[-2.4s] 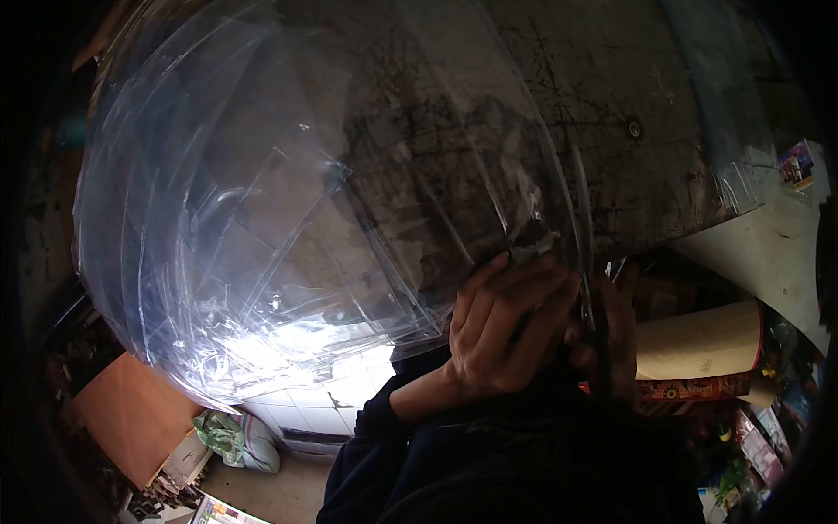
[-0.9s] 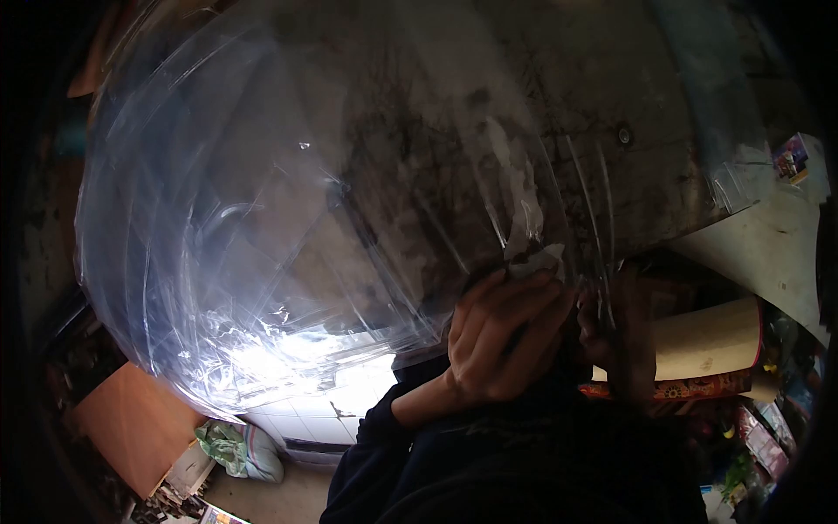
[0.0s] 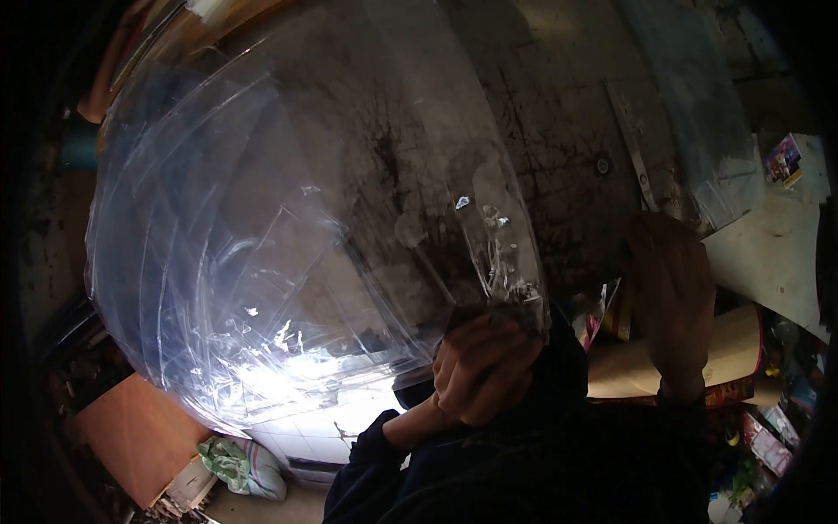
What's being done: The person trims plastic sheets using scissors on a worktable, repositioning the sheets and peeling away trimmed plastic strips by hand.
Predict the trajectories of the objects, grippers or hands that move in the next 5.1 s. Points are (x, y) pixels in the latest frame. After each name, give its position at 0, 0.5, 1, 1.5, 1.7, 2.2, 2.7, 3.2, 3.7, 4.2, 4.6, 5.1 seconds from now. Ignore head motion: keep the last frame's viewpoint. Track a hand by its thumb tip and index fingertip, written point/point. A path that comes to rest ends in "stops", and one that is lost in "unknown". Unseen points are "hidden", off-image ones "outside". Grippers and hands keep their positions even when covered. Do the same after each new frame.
clear plastic sheet: (354, 177) (352, 184) (363, 178) (355, 177) (351, 177) (351, 177) (351, 175) (445, 161) (692, 91) (722, 119) stops
clear plastic sheet: hidden hidden hidden hidden hidden hidden hidden hidden (153, 243) (146, 233) (405, 170) (418, 169)
left hand: (516, 360)/(530, 344) (535, 348)/(533, 321) (528, 324)/(517, 287) (533, 321)/(517, 282) (531, 318)/(516, 280) (530, 319)/(518, 281) (526, 321)/(513, 281) (593, 381)/(587, 329) (202, 277)/(143, 273) (166, 325)/(163, 319) (483, 376)/(481, 348) (557, 313)/(563, 249)
right hand: (623, 265)/(625, 226) (557, 316)/(552, 306) (591, 185)/(599, 175) (533, 220)/(557, 182) (530, 194)/(536, 176) (550, 182)/(533, 185) (555, 186)/(542, 179) (662, 205)/(656, 186) (774, 130)/(765, 117) (757, 133)/(755, 102) (598, 245)/(597, 205) (581, 275)/(596, 244)

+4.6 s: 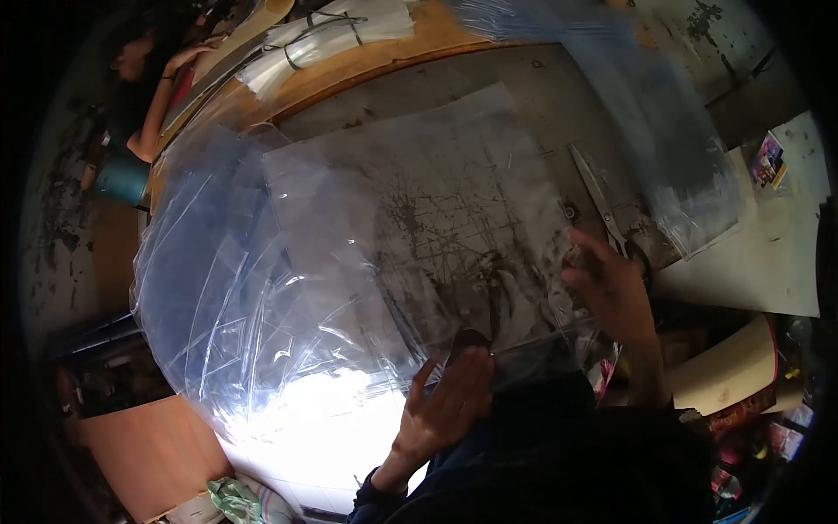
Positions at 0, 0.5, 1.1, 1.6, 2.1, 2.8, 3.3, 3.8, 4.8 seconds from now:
clear plastic sheet: (419, 229) (428, 228) (430, 217) (436, 205) (427, 210) (411, 227) (413, 244) (471, 226) (480, 227)
left hand: (484, 388)/(481, 364) (544, 335)/(541, 281) (511, 322)/(531, 258) (524, 307)/(548, 285) (523, 308)/(555, 274) (414, 336)/(388, 290) (358, 361)/(311, 330) (517, 396)/(489, 303) (562, 381)/(519, 288)
right hand: (568, 273)/(568, 244) (561, 302)/(567, 274) (579, 312)/(586, 296) (564, 330)/(562, 314) (571, 281)/(571, 267) (569, 275)/(575, 272) (588, 255)/(590, 250) (482, 378)/(495, 279) (560, 286)/(508, 286)

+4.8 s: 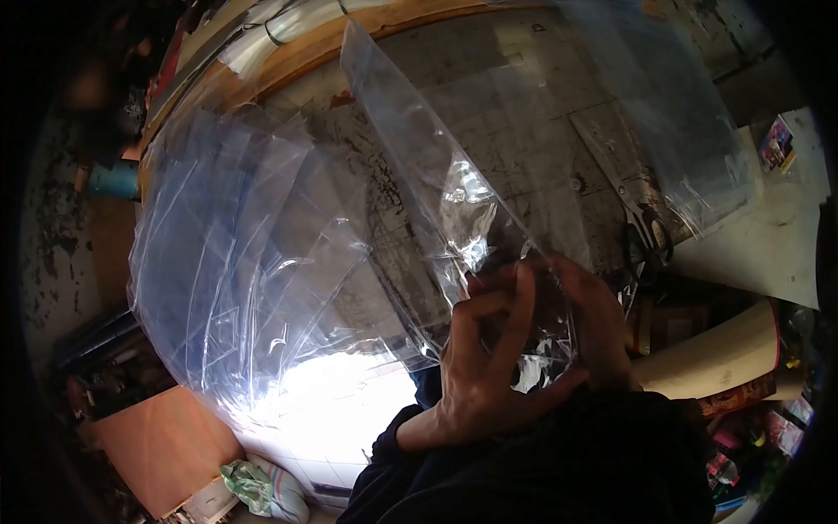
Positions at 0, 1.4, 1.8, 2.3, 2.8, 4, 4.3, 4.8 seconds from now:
large black-handled scissors: (626, 199) (626, 199) (626, 199) (626, 199) (626, 199) (589, 298) (576, 311) (574, 310)
clear plastic sheet: (478, 203) (155, 256) (402, 214) (391, 212) (394, 220) (387, 227) (393, 220) (399, 214)
left hand: (566, 367)/(522, 271) (341, 419)/(324, 374) (559, 341)/(530, 275) (551, 311)/(527, 249) (553, 312)/(543, 266) (554, 310)/(546, 299) (549, 310)/(543, 303) (546, 307)/(541, 303)
right hand: (566, 268)/(509, 266) (433, 317)/(351, 228) (572, 303)/(574, 271) (557, 288)/(558, 276) (566, 278)/(557, 279) (571, 351)/(597, 305) (564, 359)/(592, 315) (556, 360)/(589, 316)

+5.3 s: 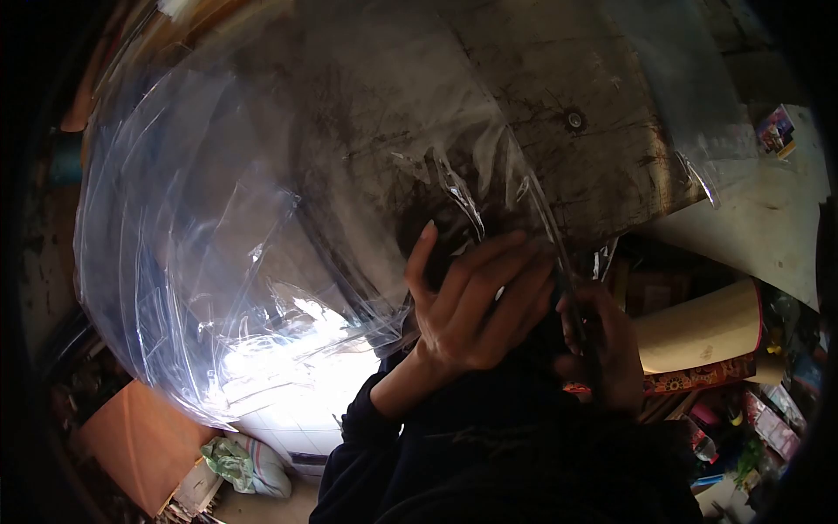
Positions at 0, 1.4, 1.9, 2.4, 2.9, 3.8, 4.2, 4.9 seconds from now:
large black-handled scissors: (563, 262) (579, 237) (584, 237) (598, 254) (583, 252) (585, 251) (584, 244) (586, 244)
clear plastic sheet: (338, 157) (323, 183) (307, 189) (315, 180) (330, 157) (348, 164) (351, 168) (349, 174)
left hand: (535, 276)/(535, 264) (549, 293)/(518, 214) (363, 290)/(391, 235) (517, 170)/(506, 161) (509, 139)/(500, 130) (526, 125)/(515, 116) (517, 121)/(495, 110) (524, 118)/(492, 111)
right hand: (542, 369)/(562, 306) (548, 324)/(569, 267) (559, 313)/(578, 259) (571, 325)/(602, 271) (576, 321)/(607, 275) (559, 319)/(583, 274) (562, 325)/(578, 289) (557, 314)/(583, 272)

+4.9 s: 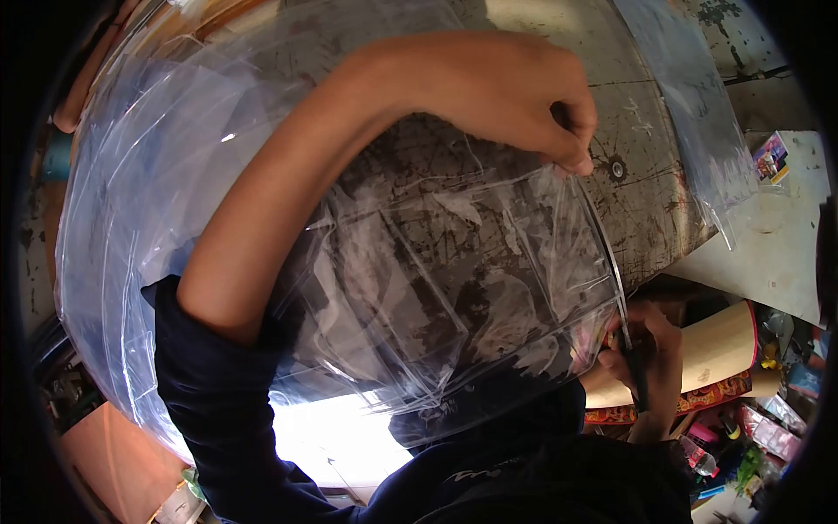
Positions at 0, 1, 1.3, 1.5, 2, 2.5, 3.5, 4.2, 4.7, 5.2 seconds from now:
clear plastic sheet: (390, 216) (401, 203) (399, 203) (399, 203) (402, 204) (406, 201) (402, 203) stops
left hand: (587, 171)/(549, 158) (577, 153)/(571, 144) (592, 131)/(584, 114) (589, 151)/(571, 121) (588, 141)/(568, 114) (582, 147)/(573, 133) (569, 132)/(561, 126) (572, 129)/(562, 120) (566, 119)/(535, 125) (558, 114)/(526, 121)
right hand: (589, 359)/(613, 317) (598, 372)/(604, 324) (594, 367)/(602, 319) (595, 366)/(605, 314) (590, 362)/(606, 317) (606, 376)/(605, 316) (588, 372)/(607, 302) (593, 382)/(606, 307) (620, 383)/(606, 300) (614, 379)/(618, 282)

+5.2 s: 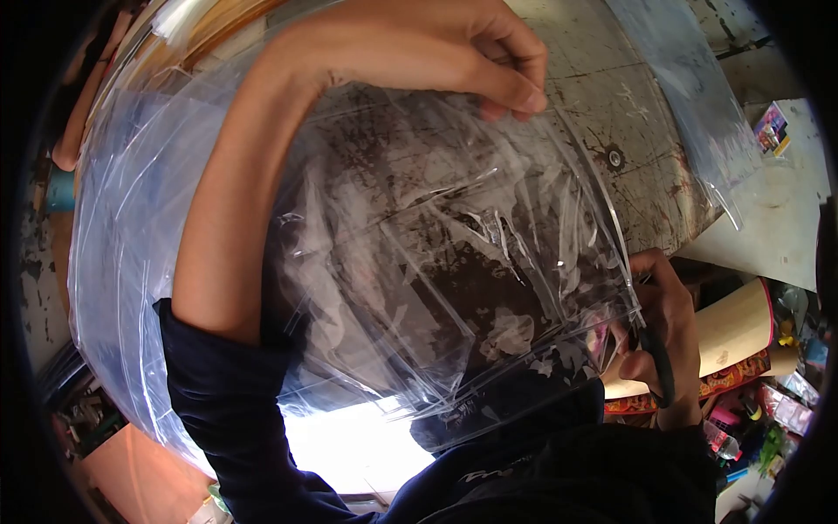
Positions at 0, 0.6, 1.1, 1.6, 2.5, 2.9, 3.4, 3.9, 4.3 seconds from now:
left hand: (544, 111)/(515, 121) (551, 108)/(525, 120) (551, 108)/(521, 122) (545, 110)/(520, 121) (551, 105)/(535, 86) (548, 111)/(530, 87) (544, 105)/(523, 79) stops
right hand: (622, 374)/(624, 273) (630, 392)/(614, 291) (628, 381)/(622, 283) (624, 392)/(621, 292) (629, 382)/(618, 286) (622, 378)/(617, 277) (630, 380)/(619, 282) (629, 365)/(620, 263) (622, 368)/(616, 267)

